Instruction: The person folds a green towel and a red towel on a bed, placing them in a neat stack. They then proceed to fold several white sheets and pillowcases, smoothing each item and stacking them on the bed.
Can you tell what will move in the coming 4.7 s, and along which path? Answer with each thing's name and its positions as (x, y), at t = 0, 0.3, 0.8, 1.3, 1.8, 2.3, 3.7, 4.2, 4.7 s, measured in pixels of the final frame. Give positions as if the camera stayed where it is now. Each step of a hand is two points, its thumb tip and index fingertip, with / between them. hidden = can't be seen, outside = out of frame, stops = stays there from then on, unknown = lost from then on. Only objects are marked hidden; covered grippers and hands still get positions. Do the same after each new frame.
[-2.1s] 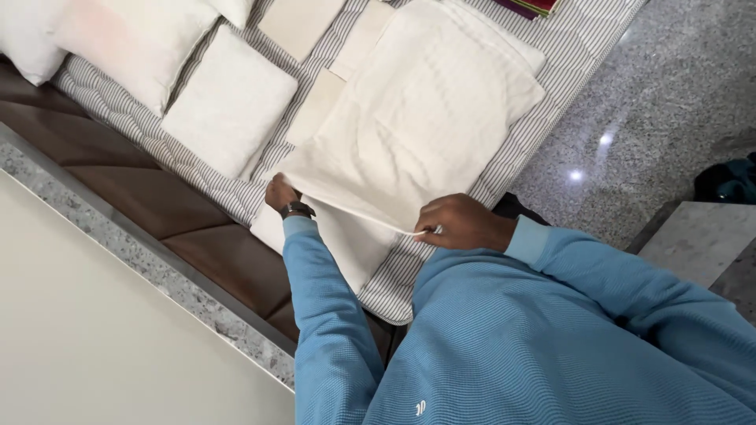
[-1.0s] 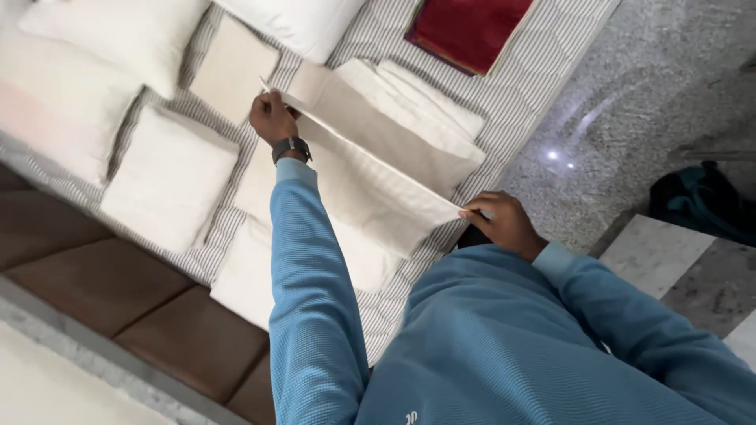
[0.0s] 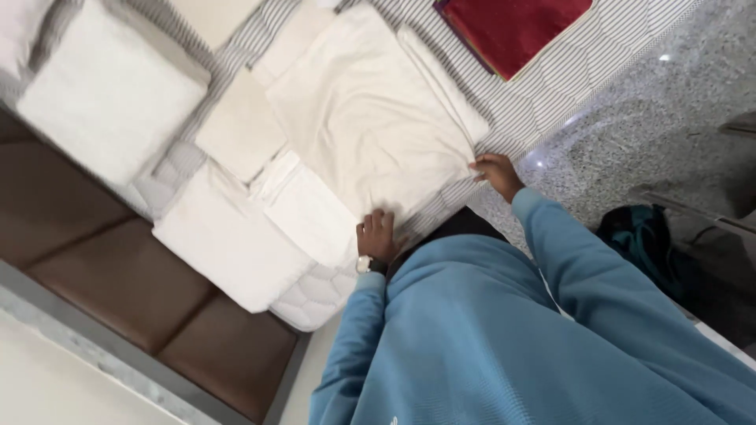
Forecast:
cream striped pillowcase: (369, 116) (381, 132) (387, 146) (347, 165) (432, 215) (426, 203) (355, 185) (372, 180) (344, 191)
left hand: (403, 231)/(389, 213) (386, 236)/(383, 230) (394, 252)/(395, 247) (325, 235)/(327, 226) (356, 332)/(349, 336) (367, 272)/(364, 266) (316, 291)/(323, 293) (345, 255)/(340, 263) (259, 256)/(264, 248)
right hand: (472, 163)/(470, 169) (485, 165)/(484, 170) (496, 156)/(496, 160) (452, 125)/(471, 122) (623, 69)/(642, 57) (344, 108)/(345, 102) (464, 173)/(469, 171) (448, 183)/(456, 174) (426, 103)/(418, 98)

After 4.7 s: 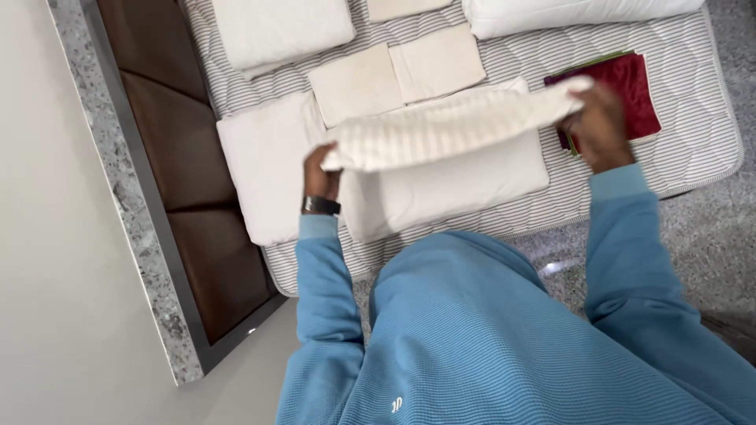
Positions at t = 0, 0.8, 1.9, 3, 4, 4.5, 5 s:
cream striped pillowcase: (449, 130) (433, 159) (430, 153) (460, 154) (475, 152) (470, 159) (479, 140)
left hand: (326, 148)/(334, 144) (372, 246)/(367, 243) (381, 213)/(379, 217) (354, 111)/(354, 122) (479, 75)/(477, 63) (487, 73)/(482, 66) (440, 89)/(423, 79)
right hand: (573, 92)/(565, 86) (531, 207)/(534, 203) (414, 227)/(413, 205) (418, 234)/(416, 232) (506, 195)/(505, 198) (507, 197)/(506, 201) (523, 183)/(528, 185)

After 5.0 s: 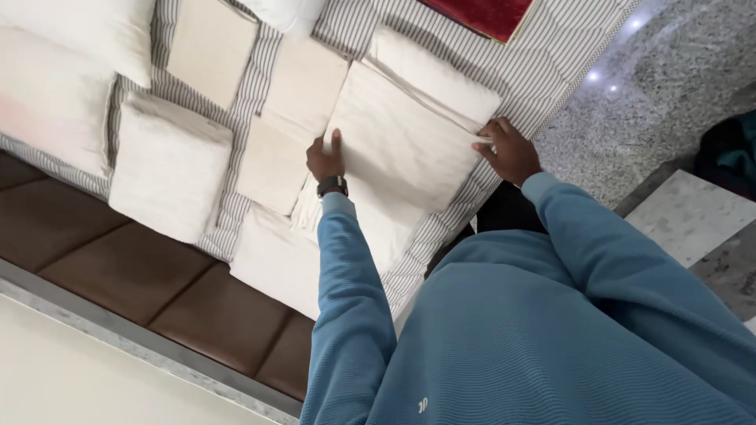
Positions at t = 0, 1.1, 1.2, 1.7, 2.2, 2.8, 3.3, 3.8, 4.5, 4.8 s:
cream striped pillowcase: (404, 139) (392, 146) (396, 149) (414, 197) (418, 216) (414, 208) (410, 207) (409, 225) (392, 223) (394, 224)
left hand: (337, 132)/(321, 134) (429, 199)/(427, 195) (423, 201)/(418, 192) (417, 259)/(415, 249) (421, 295)/(415, 272) (386, 226)/(376, 220) (388, 228)/(382, 226) (367, 219)/(361, 219) (405, 240)/(374, 222) (407, 226)/(366, 213)
right hand: (473, 146)/(483, 136) (453, 146)/(462, 140) (454, 145)/(460, 142) (472, 213)/(480, 195) (474, 229)/(470, 215) (459, 181)/(460, 182) (428, 196)/(438, 166) (415, 191)/(418, 184) (378, 245)/(361, 223) (381, 231)/(365, 210)

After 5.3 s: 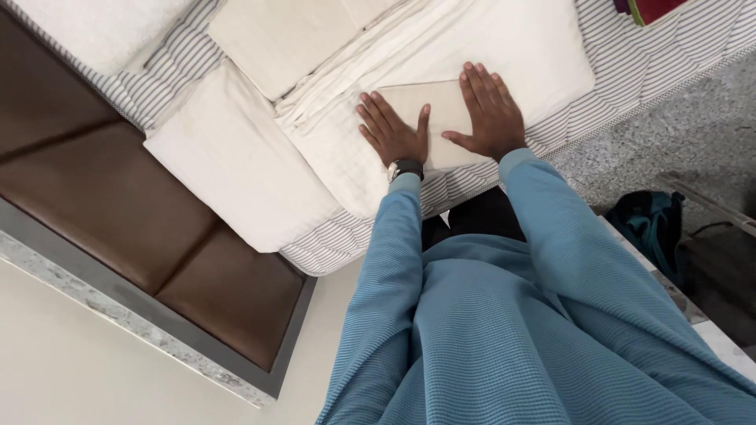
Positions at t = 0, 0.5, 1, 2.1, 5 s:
cream striped pillowcase: (439, 124) (447, 139) (435, 135) (483, 124) hidden
left hand: (431, 107)/(375, 92) (420, 122)/(383, 116) (412, 147)/(388, 126) (443, 131)/(411, 129) outside
right hand: (442, 134)/(465, 74) (457, 122)/(475, 91) (446, 130)/(447, 91) (521, 83)/(531, 60) unknown

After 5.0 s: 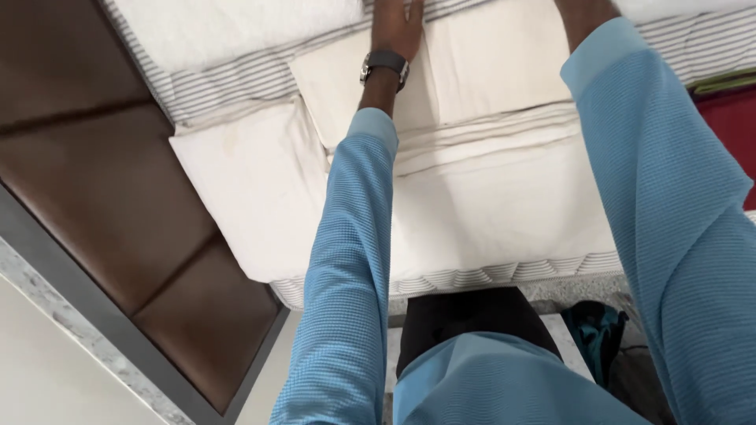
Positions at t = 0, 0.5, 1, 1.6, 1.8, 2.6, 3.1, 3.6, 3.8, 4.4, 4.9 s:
cream striped pillowcase: (343, 83) (391, 96) (435, 249) (450, 225) (455, 240) (464, 281) (477, 259) (466, 230) (469, 224) (471, 231) (470, 252)
left hand: outside (398, 102)/(376, 90) (466, 358)/(474, 346) (401, 290)/(387, 269) (415, 327)/(407, 305) (346, 407)/(343, 409) (343, 376)/(338, 372) (372, 346)/(373, 340) (376, 341)/(376, 336) (383, 354)/(381, 349) (375, 372)/(375, 368)

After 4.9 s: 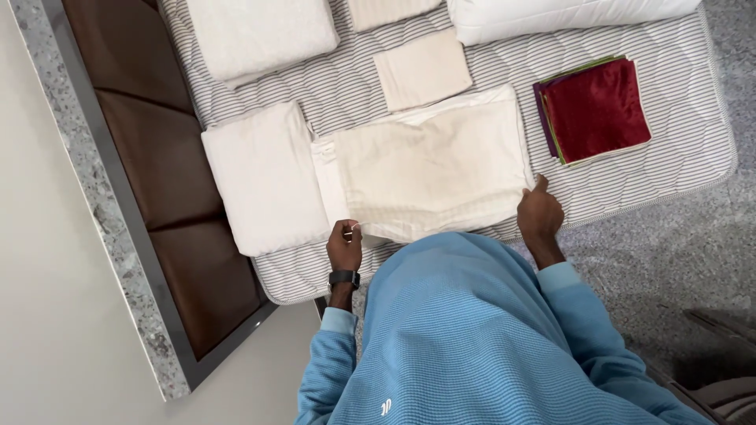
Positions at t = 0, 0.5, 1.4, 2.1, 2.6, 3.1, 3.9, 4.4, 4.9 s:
cream striped pillowcase: (430, 171) (432, 126) (422, 129) (445, 139) (456, 197) (514, 319) (441, 308) (354, 237) (403, 208)
left hand: (358, 224)/(357, 224) (349, 122)/(307, 95) (370, 232)/(351, 236) (377, 229)/(368, 230) (351, 289)/(355, 295) (351, 423)/(342, 400) (293, 297)/(303, 295) (121, 171)/(139, 154) (213, 134)/(222, 130)
right hand: (527, 188)/(538, 183) (548, 111)/(581, 74) (490, 213)/(504, 203) (520, 201)/(520, 199) (561, 249)/(557, 238) (682, 364)/(658, 302) (585, 244)/(587, 225) unknown

